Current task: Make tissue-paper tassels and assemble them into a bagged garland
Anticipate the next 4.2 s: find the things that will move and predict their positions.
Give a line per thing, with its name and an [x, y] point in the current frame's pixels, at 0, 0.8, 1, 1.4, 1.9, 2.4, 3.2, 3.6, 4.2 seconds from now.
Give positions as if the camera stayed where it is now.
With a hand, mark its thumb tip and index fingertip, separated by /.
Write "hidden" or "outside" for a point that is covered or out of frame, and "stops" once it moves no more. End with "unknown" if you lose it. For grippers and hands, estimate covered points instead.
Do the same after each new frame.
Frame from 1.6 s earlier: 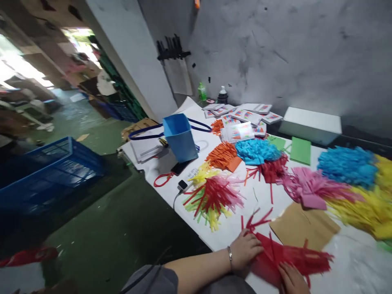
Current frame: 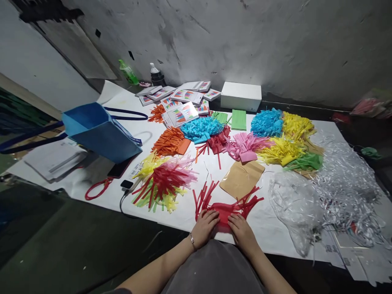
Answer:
red tissue-paper tassel: [224, 214] [222, 206] [222, 207] [221, 206] [220, 207] [219, 206] [220, 205] [222, 208] [222, 209]
left hand: [216, 225]/[221, 220] [214, 204]/[214, 207] [215, 208]/[213, 209] [214, 203]/[211, 205] [209, 198]/[205, 206] [195, 190]/[194, 189] [217, 211]/[220, 211] [215, 203]/[214, 206] [218, 209]/[220, 208]
right hand: [232, 228]/[225, 223] [230, 205]/[232, 210] [231, 206]/[232, 211] [230, 204]/[232, 209] [231, 204]/[231, 210] [230, 204]/[231, 210] [223, 212]/[220, 210] [231, 206]/[231, 209] [225, 211]/[224, 211]

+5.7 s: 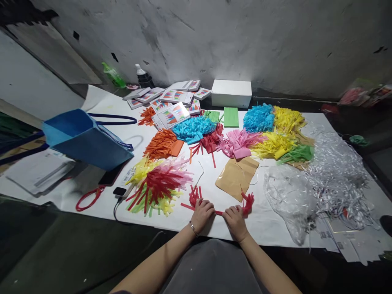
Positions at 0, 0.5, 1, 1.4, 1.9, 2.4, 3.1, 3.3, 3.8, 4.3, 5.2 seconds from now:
red tissue-paper tassel: [219, 213] [223, 213] [220, 212] [233, 226] [271, 232] [284, 229] [284, 231] [284, 229] [288, 217] [261, 242] [245, 234]
left hand: [215, 212]/[215, 212] [215, 207]/[216, 210] [218, 209]/[218, 214] [243, 216]/[236, 219] [280, 221]/[270, 222] [290, 215]/[283, 216] [281, 198]/[282, 202] [282, 199]/[284, 201] [289, 210]/[282, 206] [256, 220]/[252, 218] [240, 222]/[243, 221]
right hand: [223, 215]/[222, 216] [231, 212]/[230, 213] [224, 211]/[223, 214] [243, 213]/[240, 214] [280, 219]/[273, 217] [289, 218]/[284, 213] [291, 224]/[286, 229] [292, 224]/[287, 229] [289, 214]/[285, 221] [256, 224]/[255, 233] [246, 224]/[242, 229]

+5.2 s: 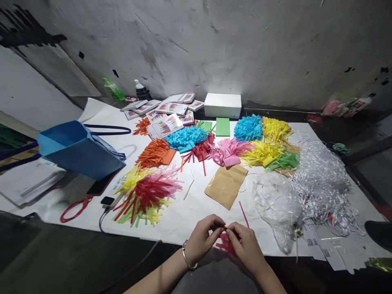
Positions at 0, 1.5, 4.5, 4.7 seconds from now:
red tissue-paper tassel: [225, 242] [226, 234] [146, 198] [146, 198]
stack of blue fringed tissue sheets: [186, 138] [186, 138] [178, 135] [175, 144]
left hand: [222, 229]/[224, 229] [218, 233]/[222, 234] [173, 137]/[176, 137] [173, 135]/[176, 140]

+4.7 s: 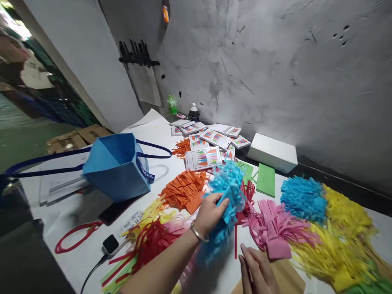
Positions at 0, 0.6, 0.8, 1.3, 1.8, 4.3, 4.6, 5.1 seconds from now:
stack of blue fringed tissue sheets: [223, 204] [238, 290] outside outside [236, 293] [222, 183] stops
left hand: [228, 198]/[228, 203] outside outside outside outside outside outside outside

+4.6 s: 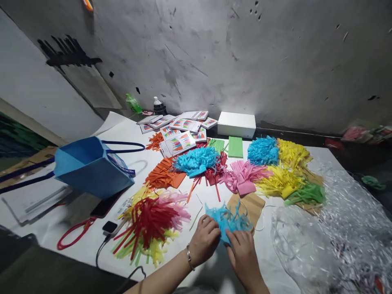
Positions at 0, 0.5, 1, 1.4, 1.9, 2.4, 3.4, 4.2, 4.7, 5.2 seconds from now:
single blue fringed tissue sheet: [228, 224] [232, 249] [261, 262] [258, 250] [231, 254] [232, 258] [230, 258] [233, 256] [235, 260] [239, 266]
left hand: [220, 233]/[222, 236] [233, 231]/[227, 241] [262, 269]/[274, 280] [228, 249]/[227, 246] [222, 278]/[228, 273] [220, 271]/[222, 274] [221, 257]/[222, 261] [229, 255]/[231, 245] [225, 258]/[227, 261] [224, 256]/[228, 259]
right hand: [231, 241]/[226, 231] [250, 262]/[239, 252] [284, 257]/[272, 243] [277, 276]/[266, 265] [235, 278]/[231, 271] [240, 280]/[237, 284] [240, 266]/[237, 268] [241, 257]/[237, 259] [254, 263]/[249, 249] [264, 269]/[259, 254]

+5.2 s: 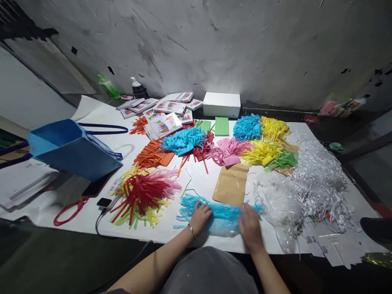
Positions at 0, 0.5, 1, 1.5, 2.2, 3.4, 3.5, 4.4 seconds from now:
right hand: [241, 216]/[238, 206] [223, 215]/[223, 216] [227, 208]/[226, 210] [226, 208]/[226, 207] [223, 213]/[222, 214] [220, 212]/[218, 213] [222, 213]/[219, 212] [226, 215]/[224, 215]

